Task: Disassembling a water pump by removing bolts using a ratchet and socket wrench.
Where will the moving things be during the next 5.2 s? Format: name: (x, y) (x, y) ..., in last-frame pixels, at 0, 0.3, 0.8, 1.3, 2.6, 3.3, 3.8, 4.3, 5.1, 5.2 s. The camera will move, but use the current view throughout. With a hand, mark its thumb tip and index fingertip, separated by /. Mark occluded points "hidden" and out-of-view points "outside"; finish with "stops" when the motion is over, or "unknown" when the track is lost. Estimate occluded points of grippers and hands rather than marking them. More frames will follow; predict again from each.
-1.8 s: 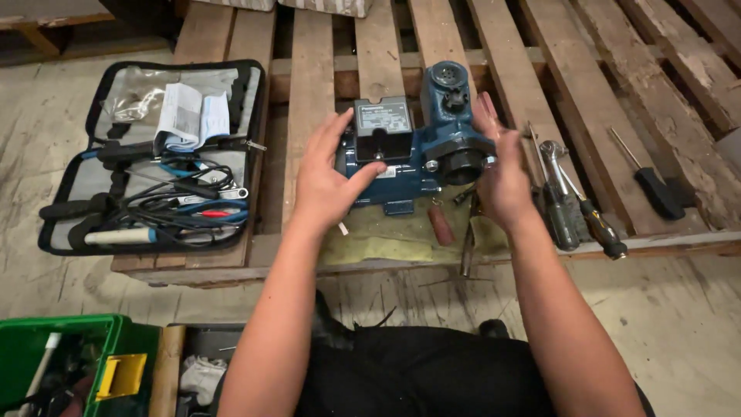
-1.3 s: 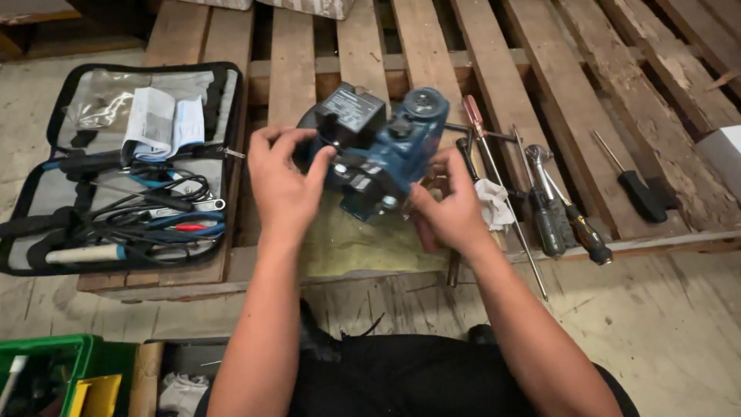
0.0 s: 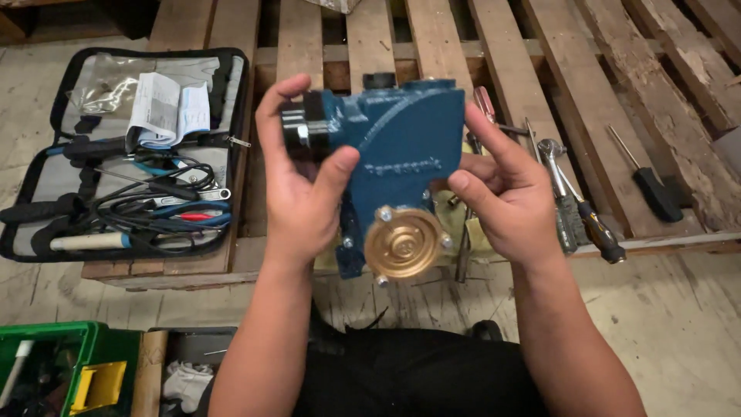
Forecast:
blue water pump: (391, 171) (392, 166) (417, 197) (377, 169) (385, 142) (391, 135) (382, 114) (359, 104) (345, 103) (342, 99)
chrome ratchet wrench: (565, 192) (565, 192) (565, 192) (565, 192) (565, 192) (565, 192) (565, 192) (563, 185) (561, 177) (560, 177)
left hand: (355, 151)/(308, 86) (353, 141)/(300, 87) (419, 238)/(361, 146) (340, 225)/(338, 188) (324, 137)/(328, 110) (368, 73)/(303, 50) (398, 111)/(291, 58) (357, 100)/(251, 80) (331, 94)/(216, 82) (325, 94)/(211, 84)
right hand: (454, 181)/(471, 111) (458, 172)/(464, 131) (476, 195)/(467, 126) (425, 213)/(435, 144) (416, 140)/(414, 105) (426, 73)/(402, 83) (415, 40)/(411, 79) (503, 127)/(494, 124) (562, 193)/(563, 192) (555, 190)/(565, 189)

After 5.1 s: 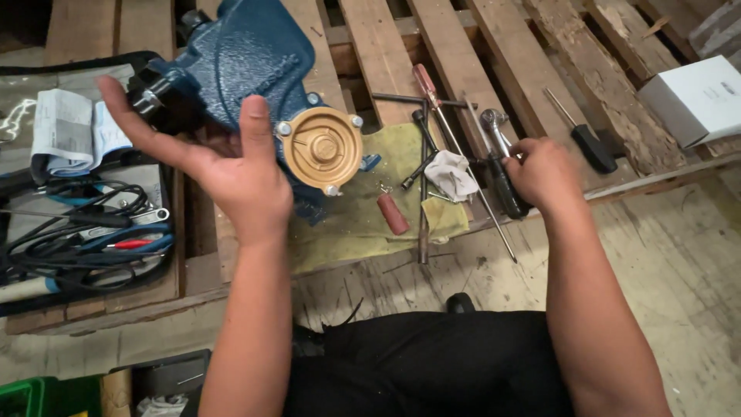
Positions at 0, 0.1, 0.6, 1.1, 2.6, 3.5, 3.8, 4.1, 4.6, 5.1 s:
blue water pump: (266, 98) (263, 95) (263, 101) (266, 107) (279, 110) (256, 112) (251, 106) (262, 102) (284, 106) (274, 101)
chrome ratchet wrench: (505, 145) (504, 144) (513, 135) (454, 160) (406, 168) (399, 160) (389, 115) (439, 83) (349, 189) (310, 173)
left hand: (249, 91)/(108, 93) (242, 92)/(103, 96) (246, 98)/(102, 104) (250, 101)/(109, 98) (263, 113)/(143, 112) (210, 101)/(106, 71) (210, 94)/(100, 68) (233, 95)/(118, 87) (273, 111)/(175, 100) (258, 106)/(160, 98)
right hand: (508, 160)/(510, 159) (502, 158)/(511, 155) (518, 141)/(519, 148) (479, 175)/(474, 174) (420, 191)/(424, 135) (416, 180)/(371, 134) (421, 127)/(390, 99) (463, 115)/(445, 67) (387, 224)/(377, 148) (338, 236)/(338, 153)

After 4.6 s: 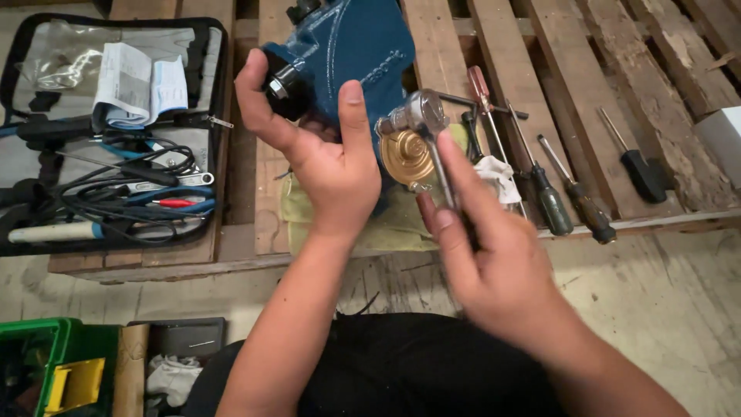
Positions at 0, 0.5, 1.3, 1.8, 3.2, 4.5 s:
blue water pump: (359, 87) (351, 80) (362, 90) (341, 81) (306, 79) (302, 84)
chrome ratchet wrench: (445, 174) (409, 147) (452, 118) (480, 205) (412, 209) (422, 227)
left hand: (347, 90)/(259, 65) (333, 83)/(245, 62) (346, 81)/(265, 31) (318, 76)/(228, 58) (286, 81)/(196, 79) (281, 77)/(190, 76)
right hand: (444, 218)/(448, 141) (393, 223)/(409, 140) (462, 101)/(432, 84) (475, 259)/(484, 190) (405, 261)/(422, 182) (408, 274)/(432, 198)

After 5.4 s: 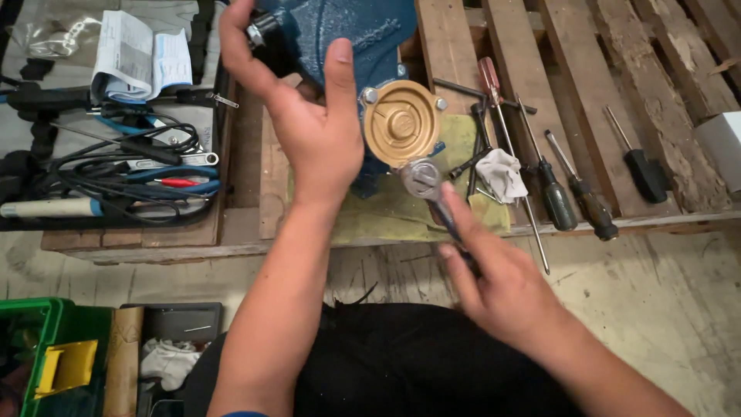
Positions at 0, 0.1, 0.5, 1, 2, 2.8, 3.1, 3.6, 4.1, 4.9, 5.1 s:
blue water pump: (353, 64) (361, 64) (433, 87) (395, 77) (356, 72) (371, 61) (358, 55) (369, 63) (382, 66) (374, 66) (380, 69)
chrome ratchet wrench: (446, 218) (462, 209) (492, 196) (606, 135) (550, 132) (468, 79) (464, 84) (460, 96) stops
black Y-shaped socket wrench: (482, 151) (482, 151) (482, 151) (482, 151) (482, 151) hidden hidden (486, 145) (538, 108) (581, 112) (574, 116)
left hand: (333, 46)/(245, 11) (336, 46)/(252, 11) (432, 81)/(378, 21) (389, 61)/(310, 12) (329, 48)/(235, 23) (345, 49)/(255, 18) (329, 47)/(240, 20) (344, 54)/(257, 23) (359, 55)/(268, 24) (354, 61)/(263, 29) (366, 66)/(276, 34)
right hand: (444, 256)/(450, 198) (465, 234)/(468, 181) (531, 121)/(498, 134) (519, 164)/(523, 153) (496, 152)/(517, 131) (473, 127)/(468, 97) (463, 111)/(461, 108) (477, 138)/(495, 147) (533, 95)/(543, 116) (542, 131)/(549, 127) (533, 132)/(543, 128)

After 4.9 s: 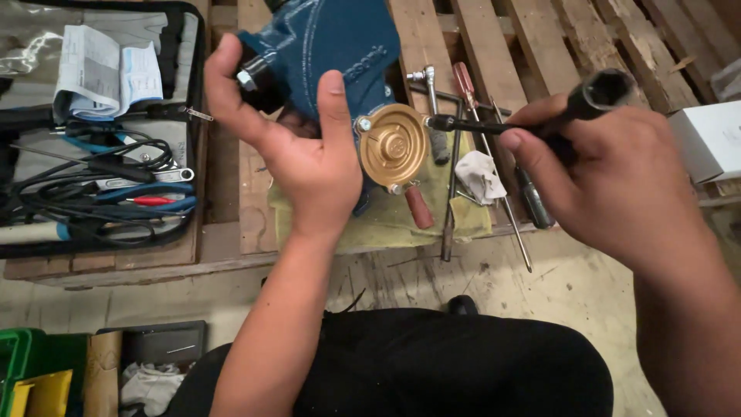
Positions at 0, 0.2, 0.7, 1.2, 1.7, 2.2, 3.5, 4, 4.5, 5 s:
blue water pump: (345, 83) (352, 86) (366, 91) (368, 94) (384, 102) (374, 97) (345, 93) (336, 92) (353, 95) (356, 96)
black Y-shaped socket wrench: (542, 130) (538, 134) (516, 149) (542, 140) (512, 175) (525, 178) (581, 261) (529, 148) (523, 167) (520, 166)
left hand: (324, 79)/(231, 51) (337, 83)/(244, 56) (362, 93)/(276, 58) (365, 93)/(283, 56) (391, 103)/(321, 66) (378, 93)/(299, 52) (346, 86)/(261, 52) (336, 82)/(249, 53) (353, 88)/(272, 48) (361, 91)/(278, 53)
right hand: (512, 139)/(519, 134) (504, 141)/(514, 136) (550, 166)/(513, 152) (499, 148)/(517, 117) (473, 180)/(478, 176) (553, 180)/(504, 143) (562, 226)/(509, 201) (503, 148)/(498, 143) (586, 187)/(497, 147) (497, 167)/(480, 153)

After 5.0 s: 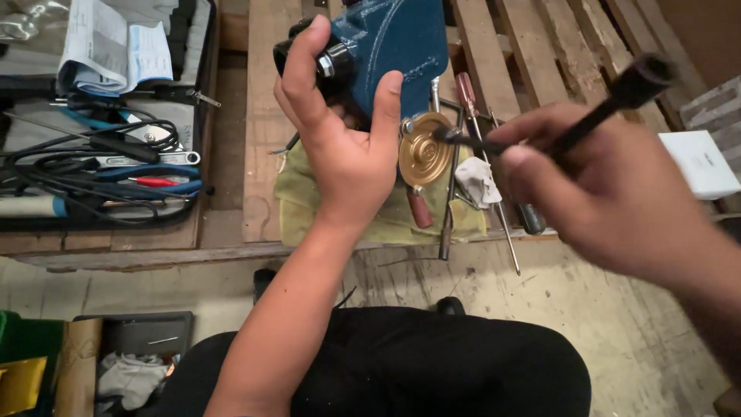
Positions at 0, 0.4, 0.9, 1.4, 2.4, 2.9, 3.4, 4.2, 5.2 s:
blue water pump: (384, 83) (379, 81) (384, 82) (377, 79) (374, 81) (379, 82) (387, 82) (367, 83) (377, 84)
black Y-shaped socket wrench: (546, 153) (511, 150) (479, 159) (523, 211) (581, 153) (550, 149) (528, 167) (532, 150) (498, 151)
left hand: (388, 79)/(317, 33) (380, 75)/(306, 32) (387, 78)/(317, 32) (379, 74)/(303, 29) (374, 72)/(299, 29) (379, 75)/(310, 32) (388, 84)/(326, 38) (367, 73)/(292, 28) (376, 77)/(306, 37)
right hand: (511, 160)/(493, 147) (472, 149)/(456, 147) (494, 159)/(447, 137) (492, 218)/(474, 192) (542, 154)/(530, 128) (518, 154)/(496, 146) (557, 198)/(497, 145) (492, 131)/(504, 149) (453, 150)/(459, 164)

